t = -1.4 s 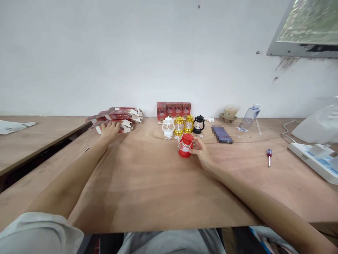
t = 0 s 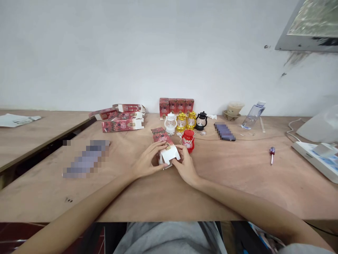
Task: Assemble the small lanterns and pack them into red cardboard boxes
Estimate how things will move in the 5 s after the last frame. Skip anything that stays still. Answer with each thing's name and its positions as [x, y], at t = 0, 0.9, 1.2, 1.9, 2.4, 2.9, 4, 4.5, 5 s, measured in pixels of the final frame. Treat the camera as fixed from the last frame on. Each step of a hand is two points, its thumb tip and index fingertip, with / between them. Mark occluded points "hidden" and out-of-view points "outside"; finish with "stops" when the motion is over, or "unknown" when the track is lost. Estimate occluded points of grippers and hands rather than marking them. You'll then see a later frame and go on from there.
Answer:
red cardboard box: [164, 144] [163, 143] [161, 143] [162, 142] [153, 149] [150, 150] [146, 151] [147, 155] [148, 156]
left hand: [166, 165]/[168, 146] [162, 162]/[167, 156] [155, 161]/[163, 154] [158, 157]/[165, 153] [161, 161]/[164, 159] [162, 161]/[170, 159] [162, 161]/[166, 162] [164, 165]/[166, 149] [165, 167]/[166, 153]
right hand: [172, 160]/[174, 148] [177, 158]/[173, 154] [176, 153]/[176, 154] [173, 159]/[169, 147] [177, 156]/[170, 154] [175, 153]/[175, 151] [170, 161]/[167, 153] [168, 160]/[172, 156] [168, 162]/[172, 156]

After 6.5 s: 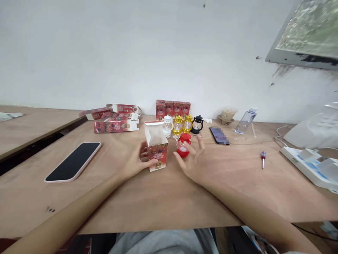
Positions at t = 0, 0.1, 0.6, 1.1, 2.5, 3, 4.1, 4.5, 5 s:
small red lantern: [184, 145] [184, 144] [198, 122] [178, 123] [174, 136] [173, 143] [176, 151] [176, 151] hidden
red cardboard box: [157, 153] [159, 153] [167, 149] [167, 149] [170, 155] [173, 162] [177, 162] [174, 165] [175, 164]
left hand: [157, 159]/[154, 140] [159, 162]/[158, 146] [169, 161]/[165, 145] [171, 159]/[167, 145] [173, 166]/[167, 143] [174, 172]/[173, 148] [173, 172]/[168, 143] [171, 175]/[168, 149] [173, 174]/[162, 141]
right hand: [177, 154]/[181, 142] [180, 149]/[185, 136] [203, 116]/[205, 104] [178, 117]/[183, 104] [170, 144]/[168, 131] [174, 148]/[167, 143] [189, 136]/[179, 139] [177, 150]/[167, 130] [175, 151]/[162, 142]

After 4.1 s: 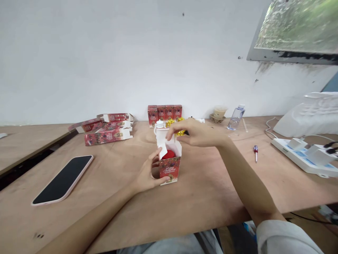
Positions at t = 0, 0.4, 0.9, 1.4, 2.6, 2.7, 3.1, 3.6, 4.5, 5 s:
red cardboard box: [170, 168] [167, 172] [166, 171] [162, 169] [165, 163] [166, 153] [167, 103] [164, 109] [159, 118] [159, 118]
small white lantern: [160, 128] [160, 128] [160, 128] [160, 128] [160, 128] [160, 128] [160, 128] [160, 128] [152, 132] [158, 134]
left hand: [168, 178]/[161, 149] [167, 181]/[161, 155] [169, 180]/[154, 148] [167, 176]/[151, 142] [171, 181]/[166, 160] stops
right hand: [179, 140]/[169, 144] [169, 155]/[157, 137] [166, 157]/[153, 149] [161, 156]/[150, 145] [172, 172]/[174, 148] [173, 161]/[182, 136] [171, 107]/[182, 92] unknown

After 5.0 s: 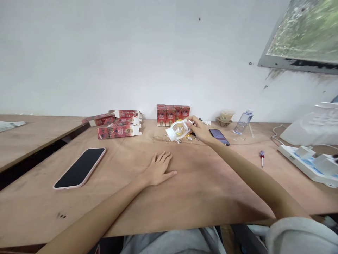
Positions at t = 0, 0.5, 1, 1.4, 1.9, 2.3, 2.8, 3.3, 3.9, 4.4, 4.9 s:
small white lantern: [178, 131] [154, 145] [153, 145] [153, 145] [164, 154] [165, 154] [166, 156] [171, 160] [172, 162] [166, 154] [166, 154]
left hand: [177, 172]/[172, 155] [165, 147]/[161, 142] [160, 146]/[155, 140] [159, 147]/[155, 140] [164, 155]/[165, 147] [165, 156]/[166, 149] [167, 157]/[167, 150] [171, 161]/[172, 152] [172, 161]/[172, 154] [165, 156]/[165, 148] [166, 154]/[166, 148]
right hand: [185, 123]/[185, 123] [168, 147]/[164, 146] [159, 140]/[158, 137] [171, 160]/[163, 156] [177, 167]/[172, 162] [171, 166]/[170, 165] [174, 164]/[173, 166] [178, 166]/[174, 167] [177, 165]/[174, 166] [182, 158]/[178, 155] [173, 164]/[172, 161]

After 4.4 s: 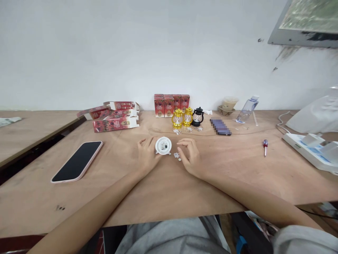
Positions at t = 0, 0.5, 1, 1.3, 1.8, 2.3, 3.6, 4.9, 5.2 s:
small white lantern: [163, 146] [163, 146] [164, 147] [164, 148] [171, 155] [156, 140] [172, 155] [160, 142] [161, 144]
left hand: [163, 148]/[163, 140] [163, 146]/[163, 140] [164, 148]/[164, 141] [165, 150]/[164, 141] [172, 155]/[172, 149] [158, 143]/[154, 137] [173, 156]/[173, 150] [159, 145]/[159, 138] [162, 147]/[160, 140]
right hand: [180, 150]/[175, 146] [171, 156]/[170, 153] [171, 155]/[171, 155] [175, 156]/[175, 155] [175, 157]/[175, 157] [181, 162]/[176, 163] [178, 159]/[179, 160] [174, 157]/[168, 151] [176, 156]/[175, 157]

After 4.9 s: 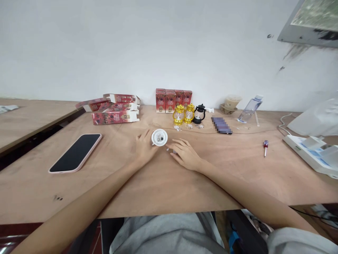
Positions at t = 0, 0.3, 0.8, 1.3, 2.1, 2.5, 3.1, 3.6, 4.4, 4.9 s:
small white lantern: [160, 138] [161, 139] [165, 144] [168, 148] [167, 147] [168, 148] [169, 150] stops
left hand: [158, 140]/[159, 133] [161, 142]/[160, 136] [165, 146]/[165, 140] [169, 150]/[170, 142] [167, 149]/[168, 142] [168, 149]/[168, 141] [170, 151]/[171, 144] stops
right hand: [173, 153]/[167, 147] [176, 153]/[175, 153] [178, 150]/[177, 148] [175, 155]/[174, 147] [175, 155]/[170, 155] [174, 156]/[172, 156] [179, 151]/[174, 149] [178, 152]/[171, 150] [178, 151]/[171, 151] [176, 153]/[173, 155]

